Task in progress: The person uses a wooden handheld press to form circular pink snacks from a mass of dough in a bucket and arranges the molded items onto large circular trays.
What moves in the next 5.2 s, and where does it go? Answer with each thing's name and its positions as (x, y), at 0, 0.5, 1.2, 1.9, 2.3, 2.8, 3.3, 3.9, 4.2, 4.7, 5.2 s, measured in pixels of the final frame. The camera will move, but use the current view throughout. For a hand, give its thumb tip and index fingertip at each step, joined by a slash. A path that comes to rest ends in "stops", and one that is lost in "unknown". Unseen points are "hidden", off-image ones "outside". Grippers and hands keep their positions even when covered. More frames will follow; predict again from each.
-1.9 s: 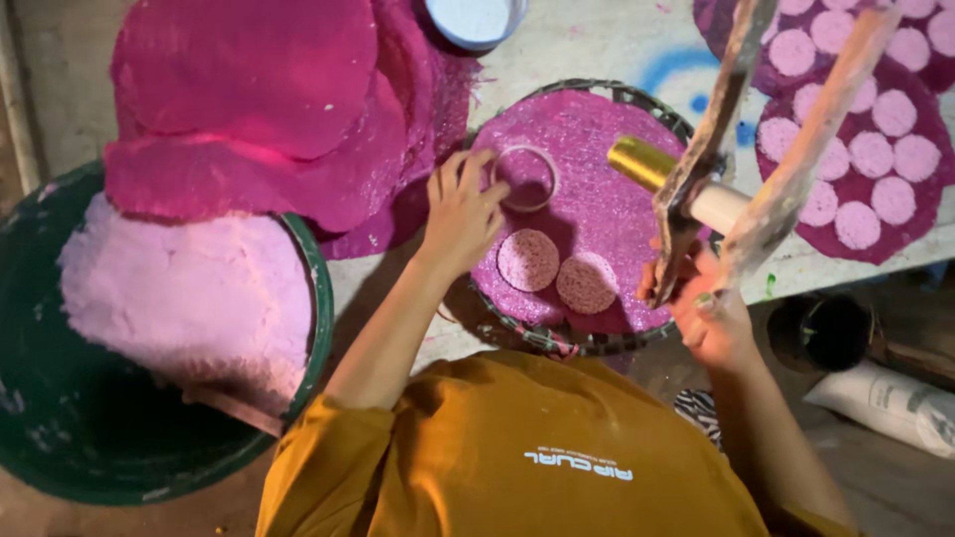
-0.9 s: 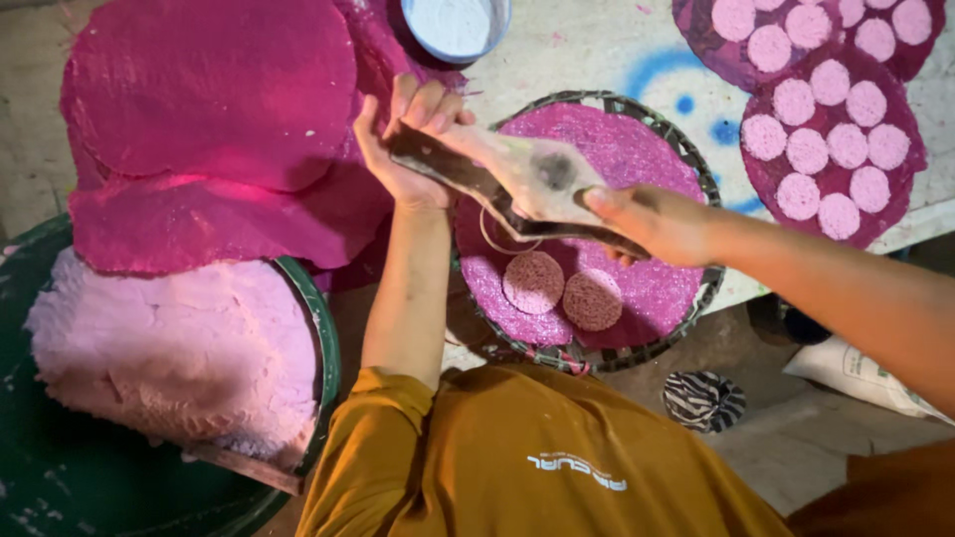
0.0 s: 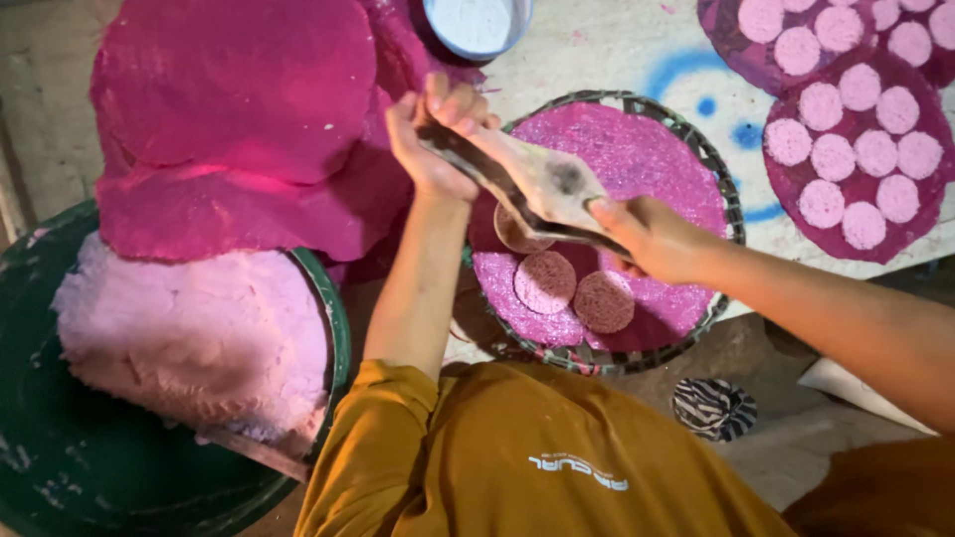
wooden hand press with brass tube: (546, 185) (563, 170) (751, 175) (629, 182) (569, 134) (590, 119) (634, 117) (649, 506) (547, 498) (110, 462) outside
small ring mold: (525, 222) (525, 222) (537, 220) (550, 189) (559, 171) stops
left hand: (411, 92)/(434, 112) (435, 80)/(456, 94) (526, 258)/(535, 165) (518, 51)/(591, 52) (426, 55)/(474, 78) (465, 39)/(497, 65) (536, 62)/(555, 77) (600, 469)/(643, 435) (440, 465)/(455, 424) (128, 520)/(170, 472) outside
right hand: (601, 200)/(615, 254) (609, 192)/(625, 234) (810, 239)/(706, 234) (688, 199)/(660, 244) (621, 148)/(640, 194) (639, 135)/(641, 141) (693, 134)/(695, 166) outside/(757, 458) outside/(709, 514) (149, 382)/(61, 383) (247, 431)/(241, 404)

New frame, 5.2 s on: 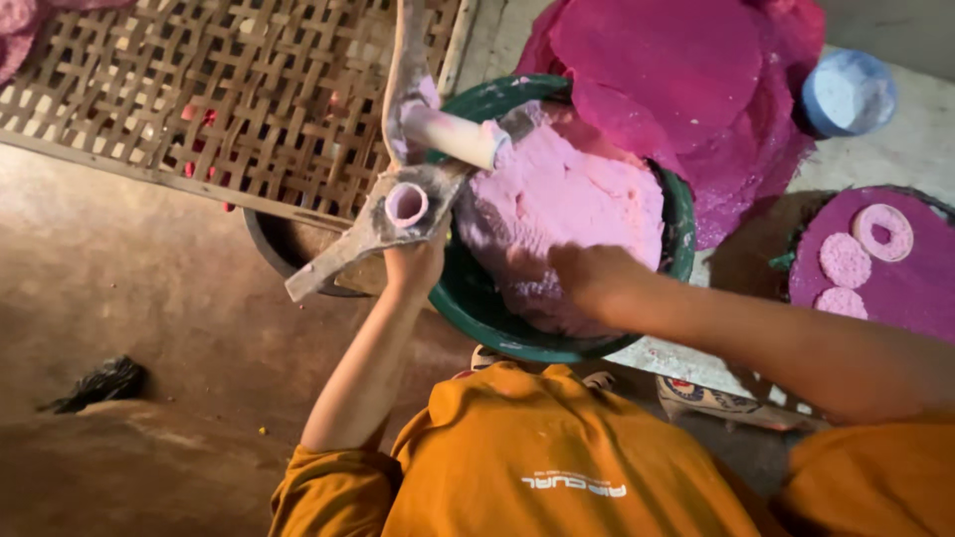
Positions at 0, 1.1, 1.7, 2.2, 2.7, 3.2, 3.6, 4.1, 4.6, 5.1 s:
wooden hand press with brass tube: (409, 186) (441, 184) (511, 250) (511, 239) (505, 212) (463, 155) (467, 135) (708, 308) (877, 404) outside
wooden dough spatula: hidden (610, 294) (674, 292) (670, 287) (670, 285) (559, 269) (569, 271) (547, 298) (527, 324) (527, 324)
left hand: (446, 205)/(437, 195) (470, 194)/(446, 159) (536, 269)/(531, 210) (538, 255)/(534, 196) (524, 239)/(511, 152) (480, 178)/(453, 115) (466, 152)/(450, 112) (619, 350)/(648, 335) (866, 432)/(868, 418) outside
right hand: (564, 298)/(558, 279) (621, 304)/(604, 290) (600, 291)/(583, 267) (584, 279)/(584, 264) (607, 270)/(596, 242) (566, 280)/(556, 249) (570, 288)/(560, 259) (883, 299)/(846, 197) outside outside

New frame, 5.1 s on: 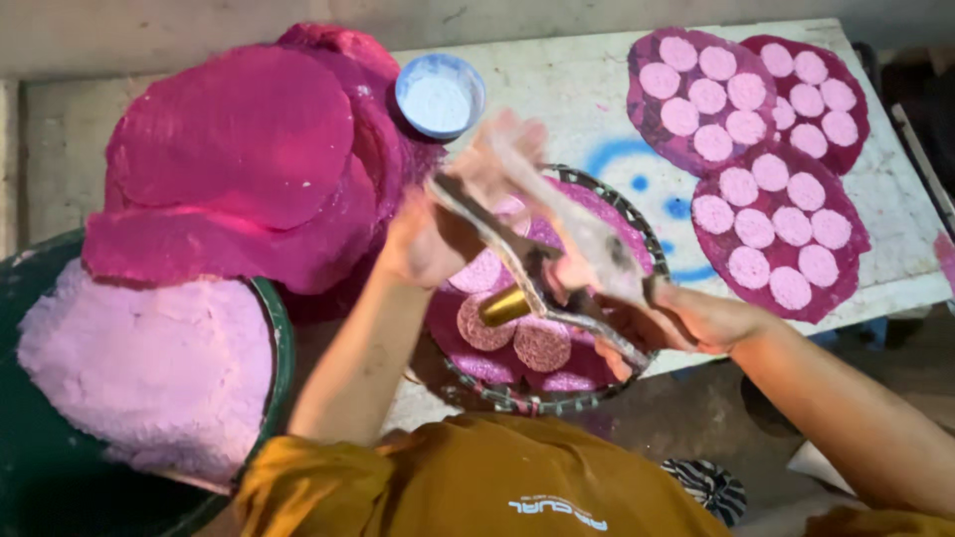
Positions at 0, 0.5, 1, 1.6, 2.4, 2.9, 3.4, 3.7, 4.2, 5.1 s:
wooden hand press with brass tube: (564, 268) (524, 172) (509, 172) (607, 208) (659, 260) (670, 268) (524, 234) (489, 194) (501, 196) (497, 194)
small ring mold: (485, 215) (485, 215) (485, 215) (485, 215) (486, 287) (483, 221) (472, 233) stops
round woven tray with magenta mesh liner: (546, 286) (546, 286) (546, 286) (530, 275) (545, 263) stops
left hand: (445, 214)/(527, 170) (418, 90)/(437, 91) (410, 84)/(434, 86) (442, 207)/(453, 203) (493, 331)/(476, 242) (486, 244)/(472, 173) (393, 125)/(450, 123) (366, 127)/(394, 134) (396, 134)/(414, 141) (393, 122)/(410, 129)
right hand: (654, 286)/(583, 320) (581, 196)/(583, 248) (553, 198)/(557, 242) (666, 262)/(584, 240) (709, 315)/(629, 268) (719, 330)/(631, 284) (583, 241)/(559, 284) (538, 208)/(556, 263) (537, 207)/(555, 236) (535, 209)/(548, 238)

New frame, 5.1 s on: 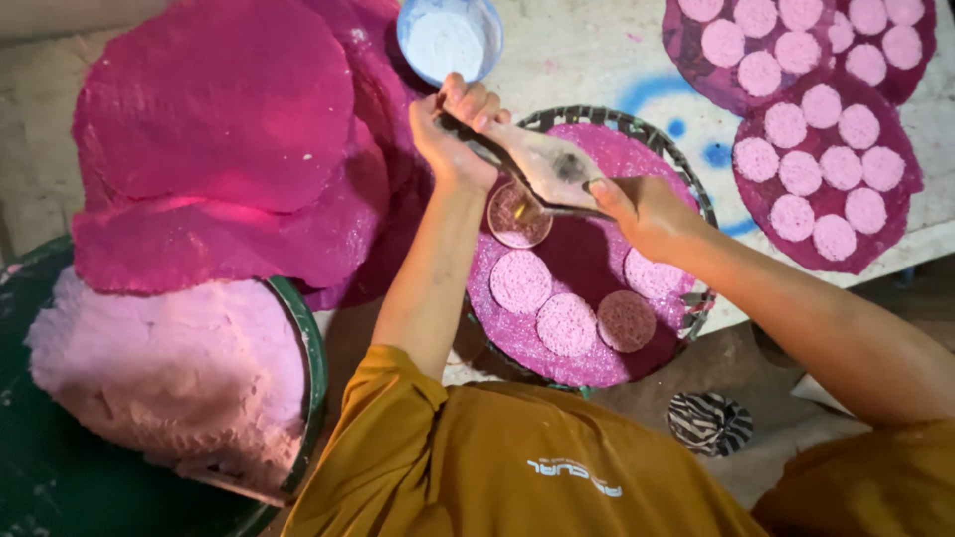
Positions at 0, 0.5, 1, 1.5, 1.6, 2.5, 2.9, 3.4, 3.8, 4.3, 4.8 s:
wooden hand press with brass tube: (549, 170) (658, 179) (807, 251) (795, 254) (693, 274) outside outside outside outside outside outside
small ring mold: (519, 215) (532, 216) (593, 221) (617, 282) stops
wooden dough spatula: (239, 488) (239, 488) (239, 488) (239, 488) (239, 488) (239, 488) (239, 488) (280, 396) (146, 402) (264, 384) (243, 472)
left hand: (428, 88)/(449, 97) (535, 195)/(503, 154) (601, 258)/(587, 177) (623, 323)/(633, 243) (625, 352)/(637, 270) outside outside outside outside (2, 488)/outside (40, 475)/outside
right hand: (592, 188)/(601, 215) (726, 251)/(658, 256) (843, 327)/(757, 292) (792, 323)/(747, 320) (738, 359)/(715, 338) outside (138, 428)/(22, 445) (239, 424)/(240, 402) (148, 417)/(151, 394) (250, 406)/(218, 399) (269, 482)/(250, 453)

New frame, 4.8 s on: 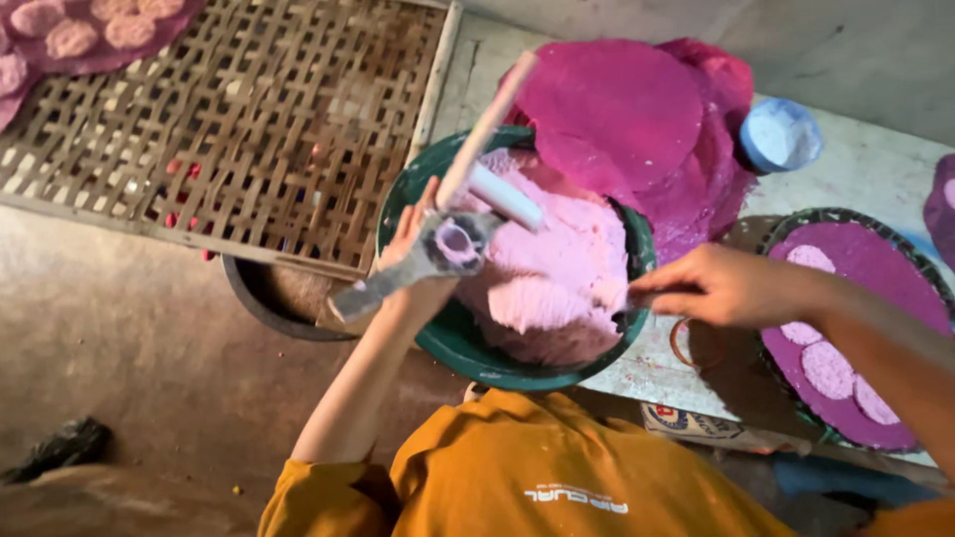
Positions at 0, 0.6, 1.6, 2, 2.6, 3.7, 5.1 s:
wooden hand press with brass tube: (451, 227) (485, 261) (498, 239) (497, 235) (473, 210) (474, 189) (433, 238)
wooden dough spatula: (633, 295) (674, 264) (634, 273) (678, 270) (697, 232) (554, 266) (579, 281)
left hand: (472, 242)/(450, 190) (510, 281)/(506, 249) (524, 280)/(515, 217) (514, 278)/(498, 187) (505, 241)/(476, 157) (487, 224)/(463, 178) (461, 314)/(451, 268)
right hand: (651, 309)/(617, 294) (594, 284)/(583, 273) (567, 284)/(563, 271) (605, 286)/(596, 270) (619, 248)/(604, 235) (559, 279)/(552, 249) (611, 304)/(583, 272)

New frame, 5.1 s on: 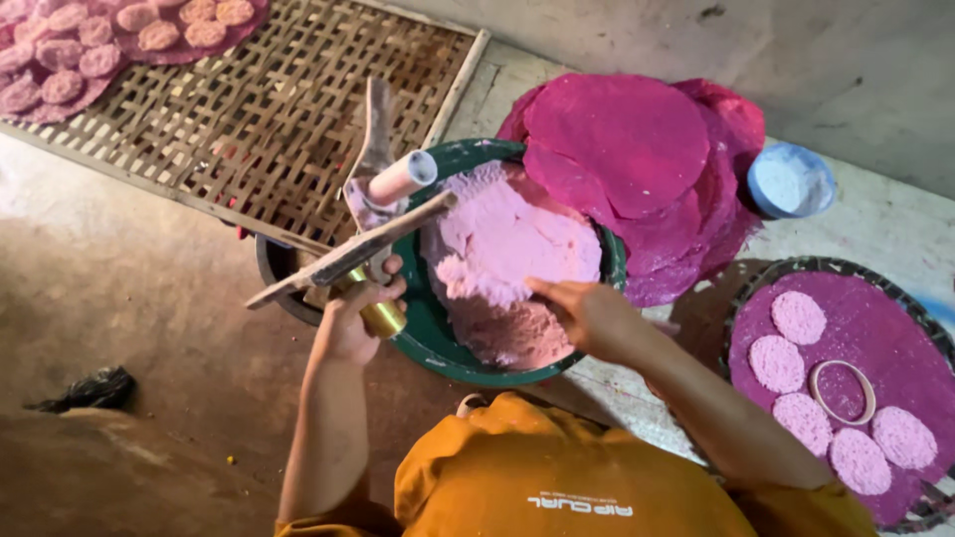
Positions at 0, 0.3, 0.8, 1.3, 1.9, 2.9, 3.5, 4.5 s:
wooden hand press with brass tube: (373, 224) (594, 306) (762, 445) (950, 453) outside (898, 389) (882, 373) outside
wooden dough spatula: (534, 289) (521, 307) (500, 338) (478, 368) stops
left hand: (390, 296)/(391, 255) (525, 367)/(562, 341) (695, 431)/(714, 417) (909, 465)/(913, 418) (938, 312)/outside (811, 272)/(827, 289) (820, 255)/(835, 271) (842, 407)/(847, 337)
right hand: (554, 312)/(531, 278) (630, 270)/(644, 218) (843, 512)/(920, 465) outside/(939, 500) outside/(931, 516) (953, 437)/(904, 484) (928, 423)/(886, 462) outside

